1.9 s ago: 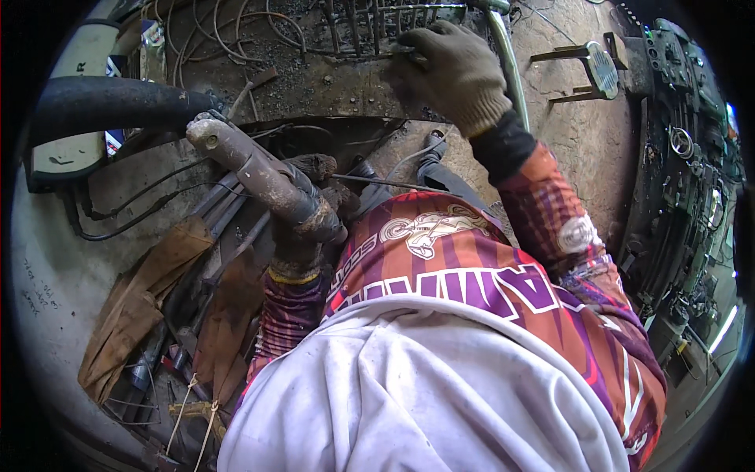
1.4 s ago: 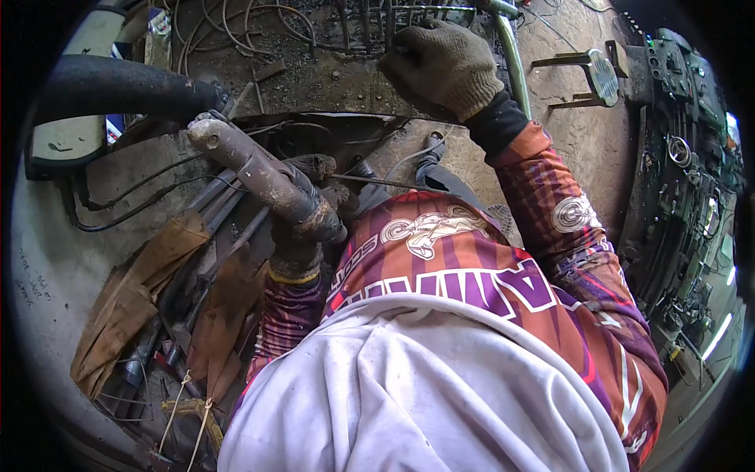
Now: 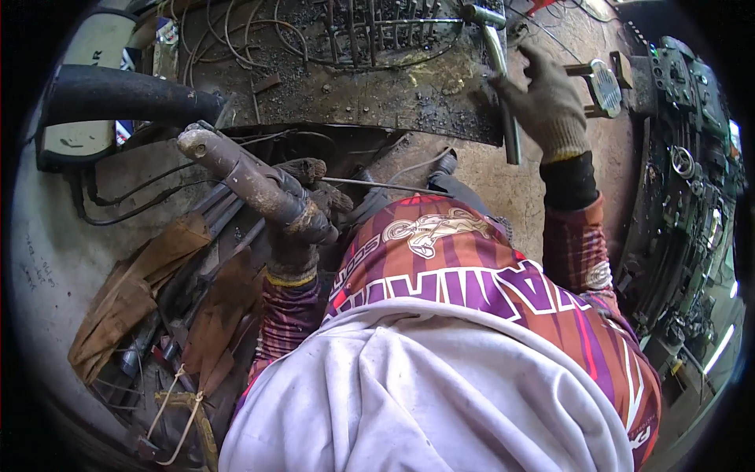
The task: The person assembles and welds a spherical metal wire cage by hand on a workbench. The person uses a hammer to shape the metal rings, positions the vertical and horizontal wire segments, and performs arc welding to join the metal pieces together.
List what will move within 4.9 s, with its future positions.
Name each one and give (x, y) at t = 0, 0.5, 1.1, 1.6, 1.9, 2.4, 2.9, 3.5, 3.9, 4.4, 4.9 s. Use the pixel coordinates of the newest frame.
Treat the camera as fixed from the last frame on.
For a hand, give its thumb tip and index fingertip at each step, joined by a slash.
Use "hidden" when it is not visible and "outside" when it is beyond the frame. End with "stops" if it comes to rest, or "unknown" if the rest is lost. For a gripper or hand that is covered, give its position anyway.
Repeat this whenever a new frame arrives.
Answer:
welding electrode holder: (257, 185) (291, 252) (317, 264) (355, 264) (457, 242) (521, 229) (483, 255) (555, 122) (610, 59) (622, 42) (556, 29)
metal-handled hammer: (498, 65) (511, 52) outside outside outside outside (511, 62) (487, 32) stops
long straight welding rod: (385, 185) (427, 193) (442, 185) (471, 170) (512, 141) (548, 131) (528, 140) (549, 72) outside outside outside
left hand: (317, 208)/(311, 181) (363, 240)/(330, 211) (364, 238)/(361, 219) (408, 226)/(391, 197) (485, 203)/(467, 175) (543, 190)/(517, 176) (512, 208)/(472, 206) (557, 91)/(517, 78) (598, 47)/(549, 30) (608, 34)/(571, 18) (568, 26)/(530, 20)
right hand: (491, 81)/(514, 47) (521, 96)/(513, 68) (494, 9)/outside (484, 4)/outside (481, 22)/outside outside (543, 56)/(507, 47) (576, 73)/(547, 65) outside outside outside

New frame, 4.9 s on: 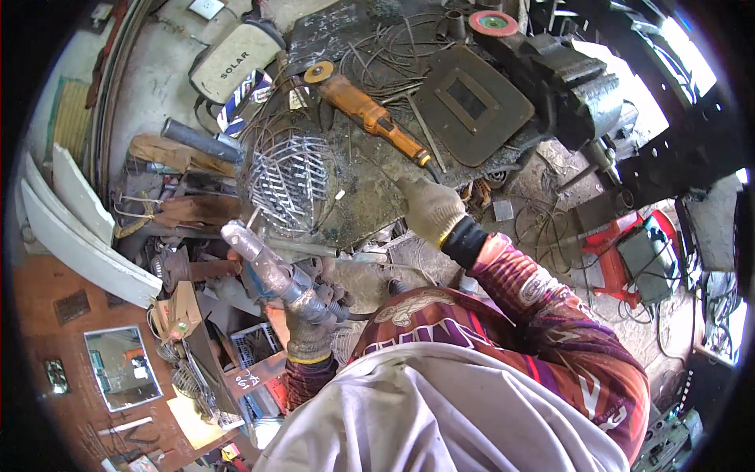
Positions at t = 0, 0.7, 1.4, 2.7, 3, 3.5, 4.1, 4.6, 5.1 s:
welding electrode holder: (274, 271) (287, 251) (427, 206) (496, 126) (504, 127) (511, 155) (692, 158) (630, 126) (618, 137)
long straight welding rod: (382, 170) (386, 172) (407, 192) stops
left hand: (313, 287)/(309, 263) (314, 270)/(302, 252) (435, 249)/(405, 219) (399, 281)/(395, 258) (265, 230)/(268, 218) (227, 163)/(230, 156) (204, 177)/(206, 167) (199, 202)/(196, 194) (250, 220)/(244, 210)
right hand: (409, 203)/(403, 186) (410, 201)/(407, 186) (408, 260)/(425, 224) (485, 182)/(487, 161) (489, 182)/(495, 152) (478, 197)/(504, 173) (708, 166)/(692, 145) (655, 130)/(632, 113) (631, 150)/(624, 134)

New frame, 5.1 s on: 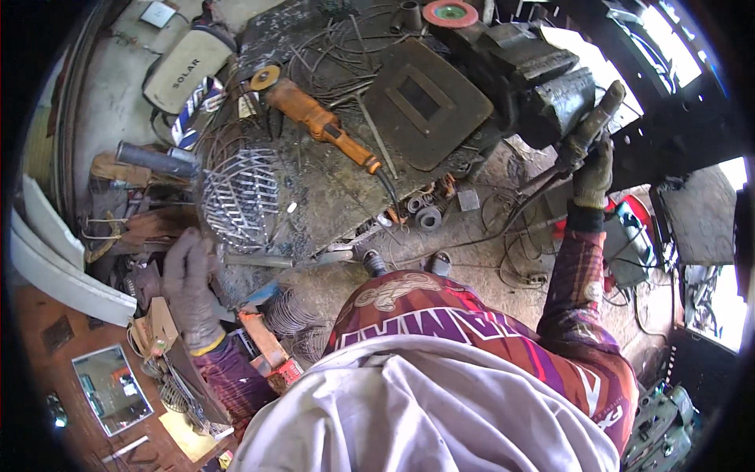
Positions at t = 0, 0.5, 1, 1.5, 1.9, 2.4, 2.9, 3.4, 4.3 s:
curved rusty wire segment: hidden hidden hidden hidden hidden (260, 98) (293, 191) (276, 224) (212, 249)
left hand: (204, 247)/(198, 236) (358, 219)/(350, 202) (374, 229)/(361, 204) (381, 226)/(372, 201) (379, 224)/(369, 199) (246, 238)/(206, 216) (245, 250)/(259, 243) (243, 287)/(261, 276) (189, 295)/(195, 283)
right hand: (604, 143)/(597, 125) (438, 186)/(451, 151) (331, 39)/(335, 34) (364, 50)/(373, 45) outside (285, 85)/(288, 92) (341, 175)/(332, 192) (339, 206)/(335, 217) (249, 243)/(260, 245)

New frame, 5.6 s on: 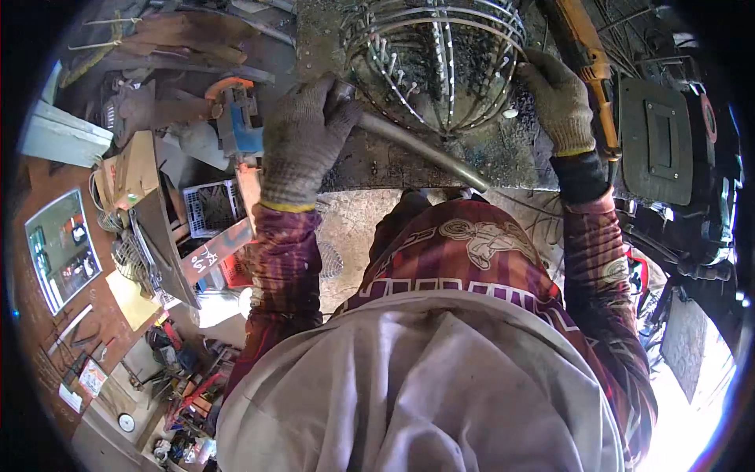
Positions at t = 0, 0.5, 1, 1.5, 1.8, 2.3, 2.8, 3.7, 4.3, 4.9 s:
left hand: (354, 103)/(333, 80) (355, 121)/(341, 105) (345, 78)/(344, 63) (354, 79)/(349, 68) (357, 77)/(350, 66) (355, 75)/(346, 66) (353, 77)/(348, 63) (347, 75)/(345, 64) (357, 70)/(351, 61) (355, 75)/(350, 65)
right hand: (522, 67)/(521, 55) (527, 60)/(527, 47) (533, 58)/(534, 43) (534, 55)/(535, 43) (533, 57)/(535, 43) (532, 60)/(531, 48) (534, 60)/(531, 49) (537, 56)/(537, 45) (541, 54)/(541, 44) (544, 56)/(543, 44)

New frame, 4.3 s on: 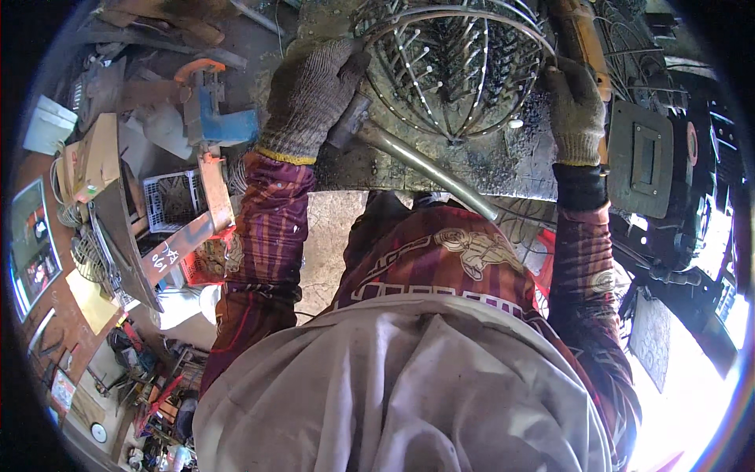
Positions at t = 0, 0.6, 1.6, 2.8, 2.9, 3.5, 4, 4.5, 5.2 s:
curved rusty wire segment: (458, 13) (462, 16) (464, 23) (488, 32) (489, 33) (494, 35) (496, 35) (485, 26) (469, 14)
left hand: (364, 57)/(357, 47) (360, 63)/(354, 52) (362, 62)/(355, 51) (453, 30)/(453, 10) (451, 29)/(453, 12) (445, 32)/(451, 15) (442, 30)/(450, 14) (441, 34)/(444, 14) (409, 19)/(420, 4)
right hand: (551, 70)/(550, 60) (553, 72)/(553, 61) (543, 77)/(543, 66) (531, 77)/(530, 70) (529, 75)/(529, 69) (530, 79)/(530, 69) (532, 77)/(529, 67) (553, 92)/(556, 77) (555, 139)/(567, 128)

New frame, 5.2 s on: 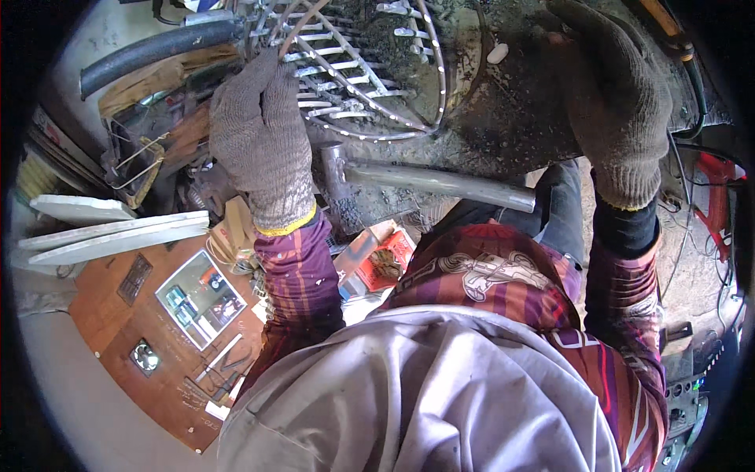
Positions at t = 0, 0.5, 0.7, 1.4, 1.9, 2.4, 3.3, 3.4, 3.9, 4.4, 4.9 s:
curved rusty wire segment: (324, 4) outside outside (301, 23) (276, 29) outside outside outside outside outside outside
left hand: (285, 75)/(274, 59) (286, 75)/(274, 61) (286, 78)/(274, 63) (283, 77)/(268, 65) (275, 75)/(258, 58) (289, 77)/(283, 53) (321, 71)/(305, 48) (323, 72)/(305, 49) (322, 74)/(301, 51) (320, 67)/(302, 45) (321, 66)/(307, 47)
right hand: (566, 38)/(565, 6) (558, 42)/(556, 12) (548, 39)/(543, 13) (571, 52)/(566, 21) (575, 54)/(572, 21) (552, 37)/(552, 12) outside stops

